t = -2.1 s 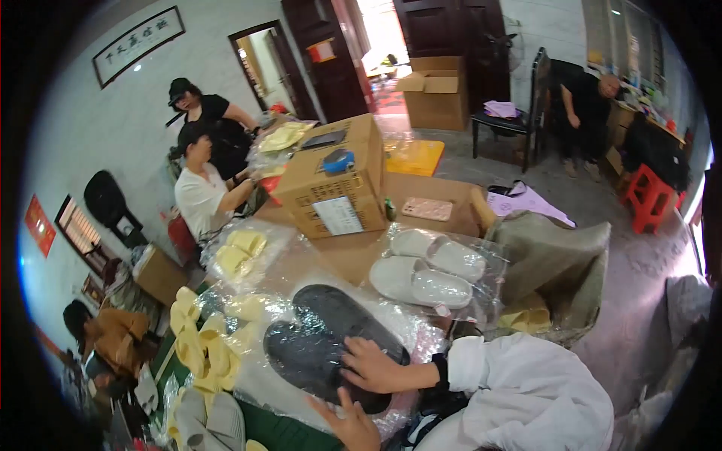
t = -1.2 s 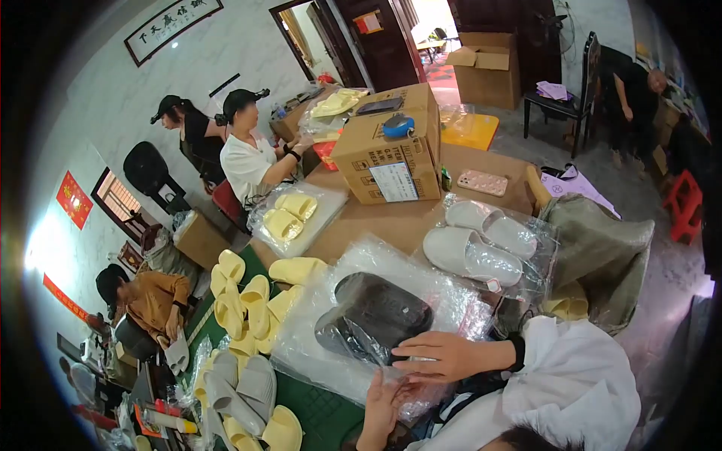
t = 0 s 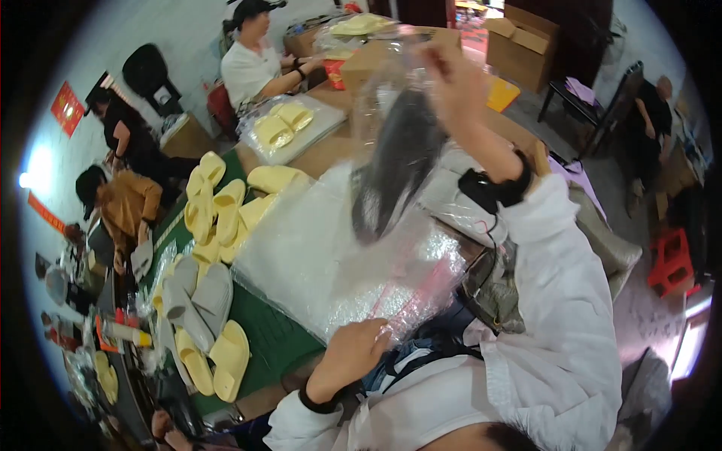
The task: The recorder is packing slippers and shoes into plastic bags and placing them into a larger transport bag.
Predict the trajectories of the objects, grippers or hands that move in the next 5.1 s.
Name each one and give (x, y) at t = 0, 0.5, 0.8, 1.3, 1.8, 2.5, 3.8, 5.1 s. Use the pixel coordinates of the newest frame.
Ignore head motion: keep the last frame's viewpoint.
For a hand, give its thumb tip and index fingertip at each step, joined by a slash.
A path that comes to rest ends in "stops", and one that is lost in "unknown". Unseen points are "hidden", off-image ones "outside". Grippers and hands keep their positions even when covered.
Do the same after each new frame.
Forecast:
pair of black slippers in clear bag: (397, 163) (458, 181) (449, 187) stops
pair of gray slippers: (184, 307) (184, 307) (184, 307) (169, 296) (181, 231) (303, 245) (339, 242) (376, 281)
left hand: (385, 341)/(389, 320) (371, 326)/(375, 304) (246, 301)/(225, 291) (192, 317)/(175, 315) (201, 290)/(170, 280) (340, 291)/(316, 262) (379, 333)/(384, 312) (376, 336)/(383, 293)
right hand: (422, 59)/(419, 56) (512, 197)/(505, 191) (507, 222)/(505, 206) (426, 282)/(408, 268) (539, 342)/(551, 164) (397, 249)/(395, 207) (333, 247)/(336, 227) (394, 300)/(398, 288)

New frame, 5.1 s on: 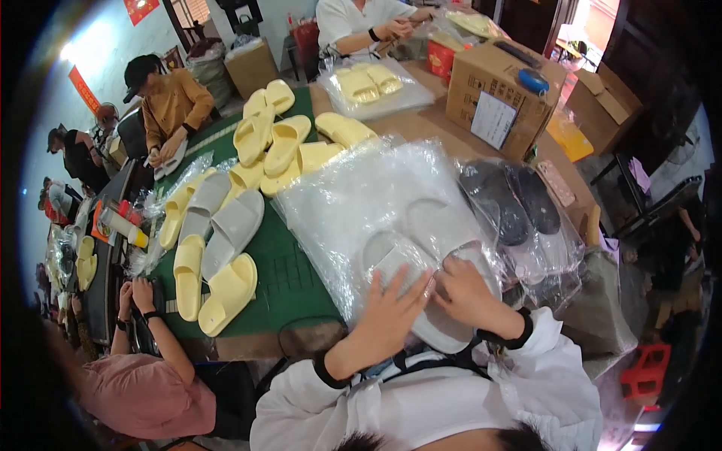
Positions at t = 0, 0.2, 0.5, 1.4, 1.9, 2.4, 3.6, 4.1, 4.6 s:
pair of gray slippers: (431, 271) (410, 231) (400, 238) (410, 214) (434, 206) (494, 167) (494, 189) (497, 204) (498, 176)
clear plastic bag: (384, 237) (390, 234) (390, 234) (403, 227) (421, 230) (481, 187) (509, 203) (509, 209) (504, 191)
left hand: (401, 324)/(430, 285) (417, 332)/(445, 304) (359, 301)/(342, 258) (359, 294)/(344, 262) (396, 336)/(409, 298) (414, 332)/(427, 312) (392, 325)/(392, 297) (338, 329)/(329, 308) (419, 282)/(424, 226)
right hand: (431, 295)/(439, 285) (414, 270)/(424, 258) (399, 254)/(409, 245) (408, 289)/(385, 246) (462, 232)/(450, 206) (523, 191)/(518, 180) (560, 247)/(559, 236) (494, 255)/(483, 239) (532, 225)/(525, 213)

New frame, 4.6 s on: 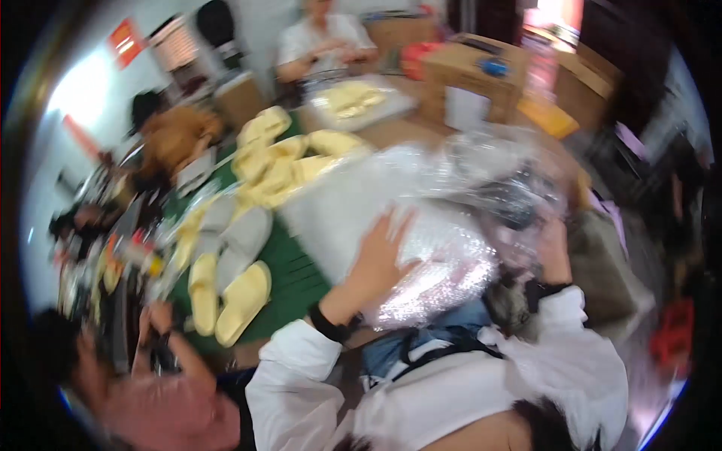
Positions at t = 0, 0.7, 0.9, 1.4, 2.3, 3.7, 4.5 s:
pair of black slippers in clear bag: (517, 203) (522, 226) (560, 232) (645, 365) (557, 293) hidden (561, 287)
pair of pale slippers in clear bag: hidden (554, 257) (581, 265) hidden hidden hidden hidden
pair of gray slippers: (479, 160) (511, 176) (534, 178) (638, 287) (541, 271) hidden hidden
clear plastic bag: (491, 175) (515, 191) (538, 194) (637, 295) (547, 276) hidden hidden
large green woven sack: (598, 276) (598, 276) (598, 276) (531, 299) (579, 273) (578, 278) (576, 300)
left hand: (417, 264)/(411, 210) (478, 223)/(496, 197) (491, 227)/(510, 199) (520, 303)/(541, 281) (538, 357)/(538, 355) (329, 361)/(329, 338) (334, 341)/(338, 322)
right hand: (521, 199)/(513, 190) (528, 219)/(527, 216) (567, 219)/(568, 208) (607, 417)/(619, 402) (561, 286)/(557, 293) (545, 319)/(551, 309) (550, 356)/(552, 353)

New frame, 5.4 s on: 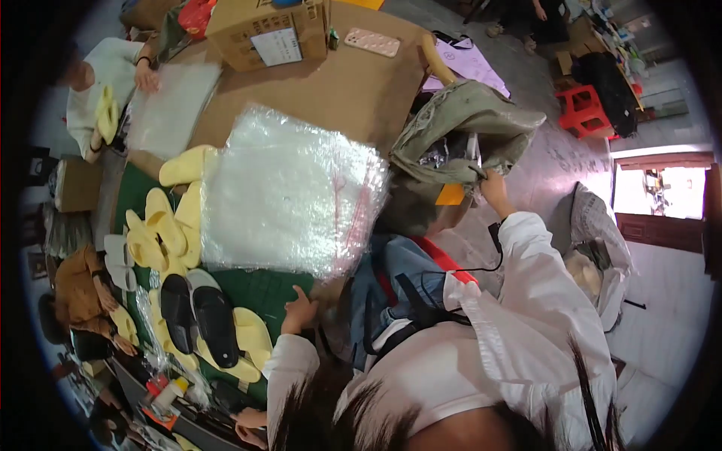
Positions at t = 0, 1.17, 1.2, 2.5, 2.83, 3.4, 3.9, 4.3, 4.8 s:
large green woven sack: (457, 147) (464, 145) (469, 143) (447, 152) (442, 154) (449, 150) (445, 157) (443, 152) (440, 147)
red plastic stool: (434, 257) (434, 257) (434, 257) (434, 257) (434, 257) (430, 299) (450, 313) (452, 314) (469, 239)
left hand: (316, 303)/(289, 285) (418, 188)/(415, 183) (418, 186)/(418, 181) (491, 176)/(474, 160) (498, 184)/(480, 157) (450, 281)/(443, 284) (469, 264)/(450, 273) (479, 265)/(460, 275) (493, 188)/(476, 170)
right hand: (483, 180)/(480, 174) (461, 213)/(458, 207) (465, 210)/(461, 203) (443, 44)/(437, 40) (446, 42)/(440, 52) (441, 46)/(433, 49) (437, 43)/(426, 48) (432, 38)/(424, 45) (434, 52)/(432, 48)

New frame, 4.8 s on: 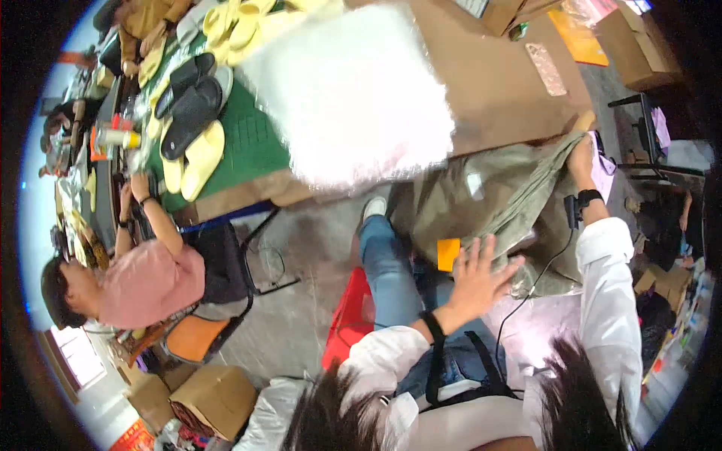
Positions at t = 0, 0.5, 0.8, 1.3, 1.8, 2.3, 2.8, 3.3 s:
large green woven sack: (502, 209) (511, 204) (524, 187) (528, 175) (535, 189) (544, 211) (521, 201) (526, 206)
left hand: (503, 282)/(510, 249) (429, 263)/(429, 257) (431, 238)/(433, 235) (451, 223)/(452, 223) (442, 247)/(448, 249) (430, 231)/(430, 232) (430, 218)/(429, 215) (425, 223)/(430, 216)
right hand: (580, 137)/(582, 134) (574, 131)/(591, 126) (573, 131)/(586, 133) (561, 118)/(571, 113) (562, 122)/(565, 123) (536, 149)/(546, 135) (461, 281)/(472, 263) (479, 278)/(478, 275)

